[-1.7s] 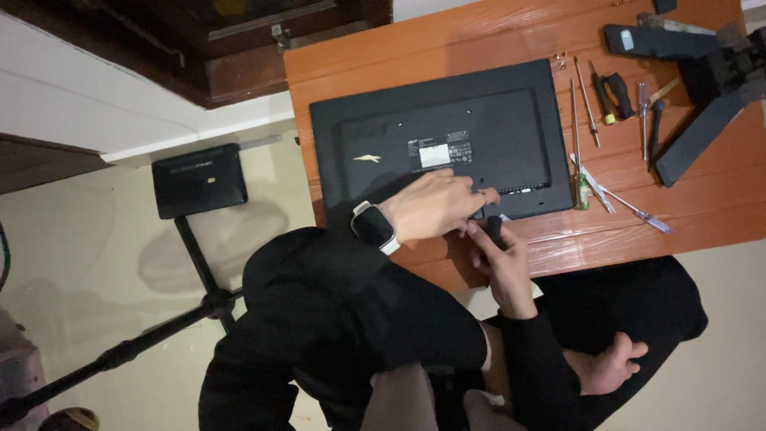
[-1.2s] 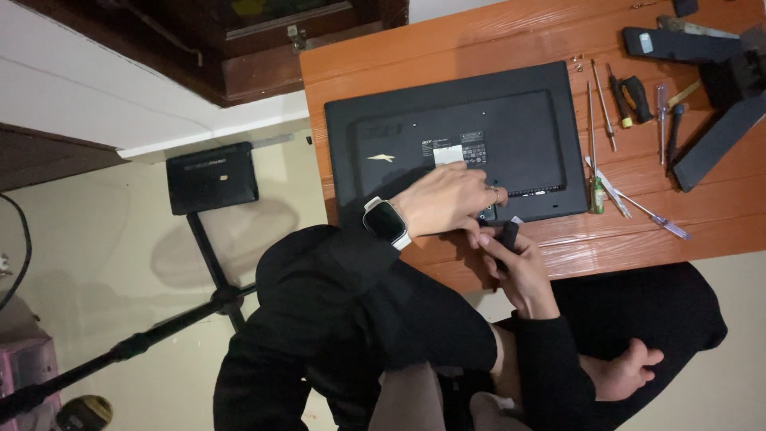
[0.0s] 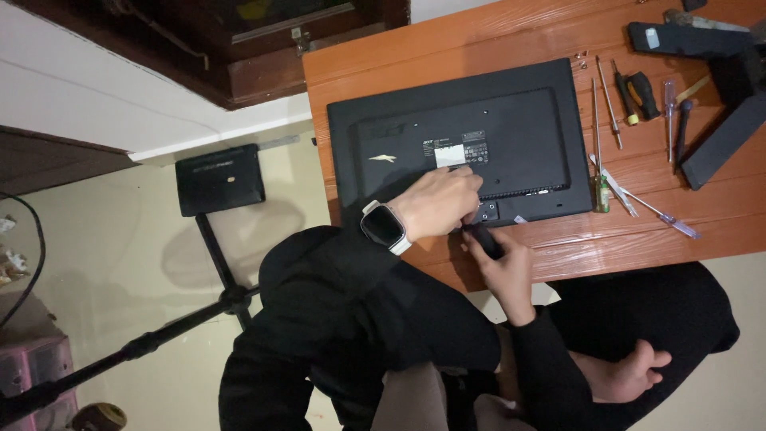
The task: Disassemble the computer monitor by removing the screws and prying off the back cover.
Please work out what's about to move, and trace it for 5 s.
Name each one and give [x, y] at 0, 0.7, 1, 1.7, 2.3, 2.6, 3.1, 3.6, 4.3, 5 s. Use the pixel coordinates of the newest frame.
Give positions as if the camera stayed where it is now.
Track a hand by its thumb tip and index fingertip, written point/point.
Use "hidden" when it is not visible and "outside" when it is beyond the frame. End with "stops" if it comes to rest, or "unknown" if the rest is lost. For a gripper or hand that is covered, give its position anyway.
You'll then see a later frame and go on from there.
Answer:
black-handled screwdriver: [481, 236] [527, 233] [539, 236] [518, 236] [512, 242] [478, 267] [469, 274] [472, 275] [476, 273] [479, 273]
left hand: [460, 228]/[461, 220] [465, 217]/[463, 214] stops
right hand: [464, 234]/[473, 235] [526, 215]/[509, 230] [569, 229]/[535, 220] [542, 229]/[521, 225] [515, 241]/[505, 230] [459, 273]/[469, 259] [450, 284]/[457, 269] [456, 286]/[463, 267] [460, 282]/[466, 265] [464, 281]/[470, 263]

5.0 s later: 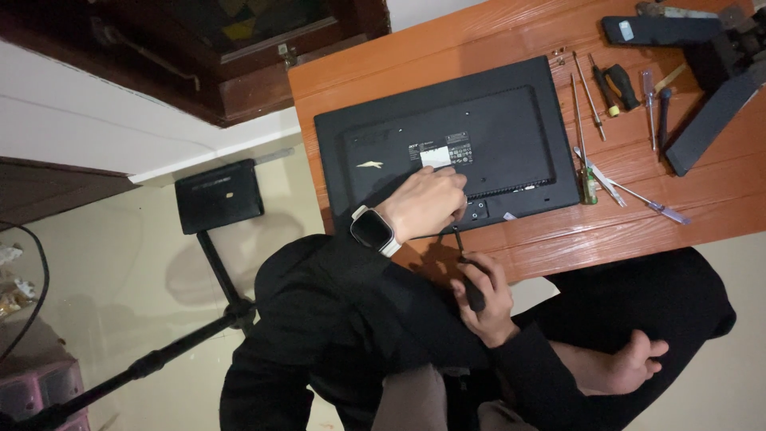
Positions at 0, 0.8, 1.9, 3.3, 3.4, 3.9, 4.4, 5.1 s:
black-handled screwdriver: [468, 272] [469, 270] [472, 269] [493, 259] [491, 259] [499, 262] [498, 260] [497, 256]
left hand: [455, 220]/[453, 220] [452, 217]/[450, 219] [455, 227]/[452, 209] [451, 202]/[452, 209] [452, 202]/[452, 210] [476, 204]/[463, 207] [467, 204]/[456, 210] [464, 200]/[455, 210]
right hand: [453, 281]/[458, 263] [456, 279]/[461, 260] [462, 276]/[464, 259] [496, 259]/[486, 251] [493, 260]/[484, 253] [504, 257]/[494, 253] [505, 250]/[494, 247] [504, 248]/[494, 244]

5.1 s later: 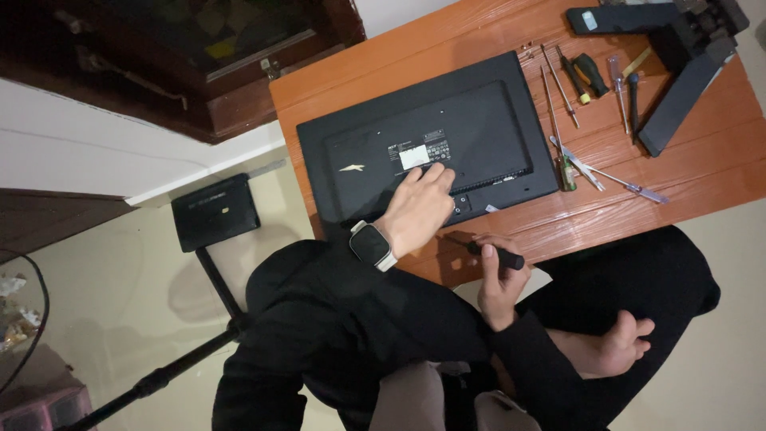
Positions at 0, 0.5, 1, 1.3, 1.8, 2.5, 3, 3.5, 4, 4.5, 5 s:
left hand: [449, 198]/[440, 209] [438, 219]/[441, 212] [443, 217]/[441, 213] [440, 210]/[441, 207] [440, 212]/[443, 208] [432, 207]/[441, 171] [433, 234]/[433, 160] [436, 229]/[432, 171] [436, 225]/[434, 172] [433, 225]/[432, 172] [421, 220]/[426, 172]

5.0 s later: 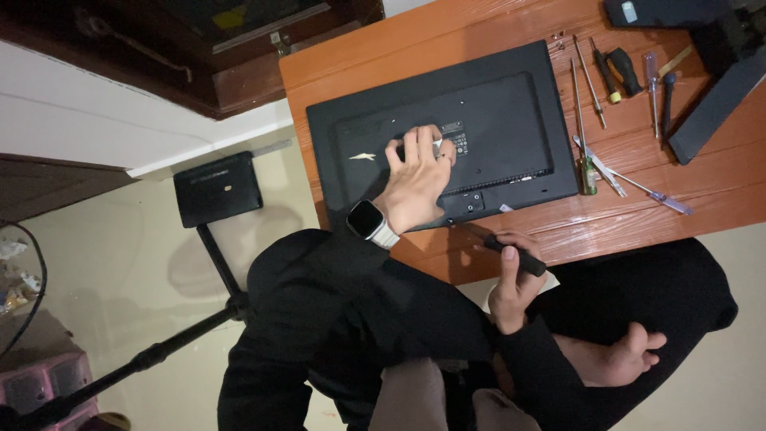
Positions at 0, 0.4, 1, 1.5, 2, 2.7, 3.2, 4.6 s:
black-handled screwdriver: [502, 248] [494, 245] [497, 247] [493, 246] [492, 246] [489, 243] [486, 244] [481, 229]
left hand: [436, 216]/[445, 167] [444, 209]/[447, 162] [440, 217]/[437, 215] [441, 211]/[433, 213] [427, 220]/[425, 214] [430, 222]/[430, 219] stops
right hand: [510, 245]/[499, 237] [499, 242]/[491, 235] [509, 245]/[497, 238] [512, 243]/[498, 237] [517, 245]/[501, 239] [515, 245]/[500, 240] [518, 246]/[501, 242] [498, 229]/[515, 223]

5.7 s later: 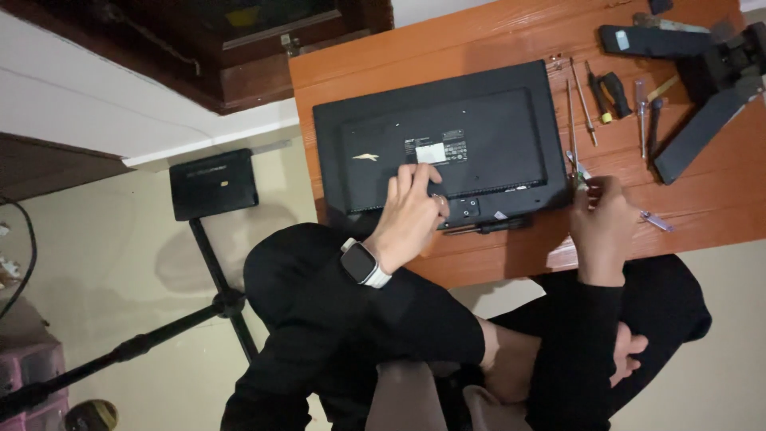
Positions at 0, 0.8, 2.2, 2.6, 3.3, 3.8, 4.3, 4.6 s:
flat silver metal pry tool: [584, 175] [584, 175] [477, 231] [476, 231] [478, 229] [476, 234] stops
left hand: [439, 214]/[440, 221] [443, 211]/[442, 213] [421, 173]/[424, 166] [408, 164]/[413, 157] [408, 161]/[413, 154] [410, 162]/[415, 155] stops
right hand: [585, 190]/[589, 186] [658, 213]/[654, 205] [471, 232]/[468, 227] [467, 232]/[464, 228] [469, 231]/[465, 228] [476, 235]/[465, 236] [485, 250]/[468, 249] [484, 249]/[467, 249]

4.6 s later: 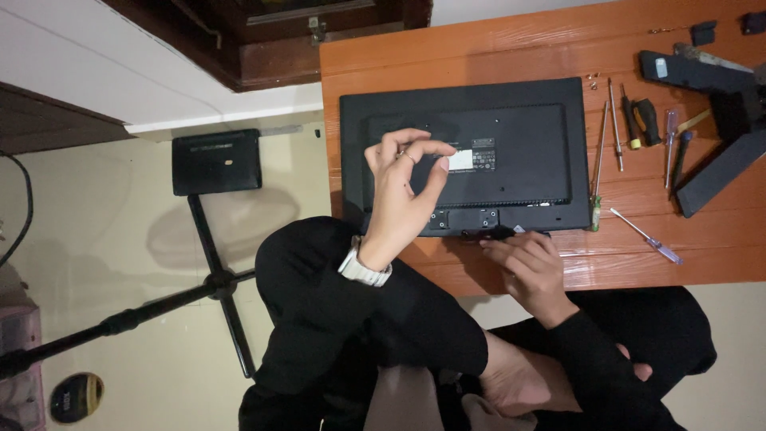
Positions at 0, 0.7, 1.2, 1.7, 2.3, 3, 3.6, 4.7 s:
flat silver metal pry tool: [496, 242] [489, 241] [494, 243] [491, 241] [491, 241] [632, 211] [628, 190] [606, 193]
right hand: [499, 255]/[483, 253] [501, 254]/[476, 250] [511, 250]/[485, 248] [502, 245]/[483, 247] [500, 243]/[483, 245] [631, 210]/[623, 211] [651, 204]/[665, 199] [533, 250]/[545, 236]

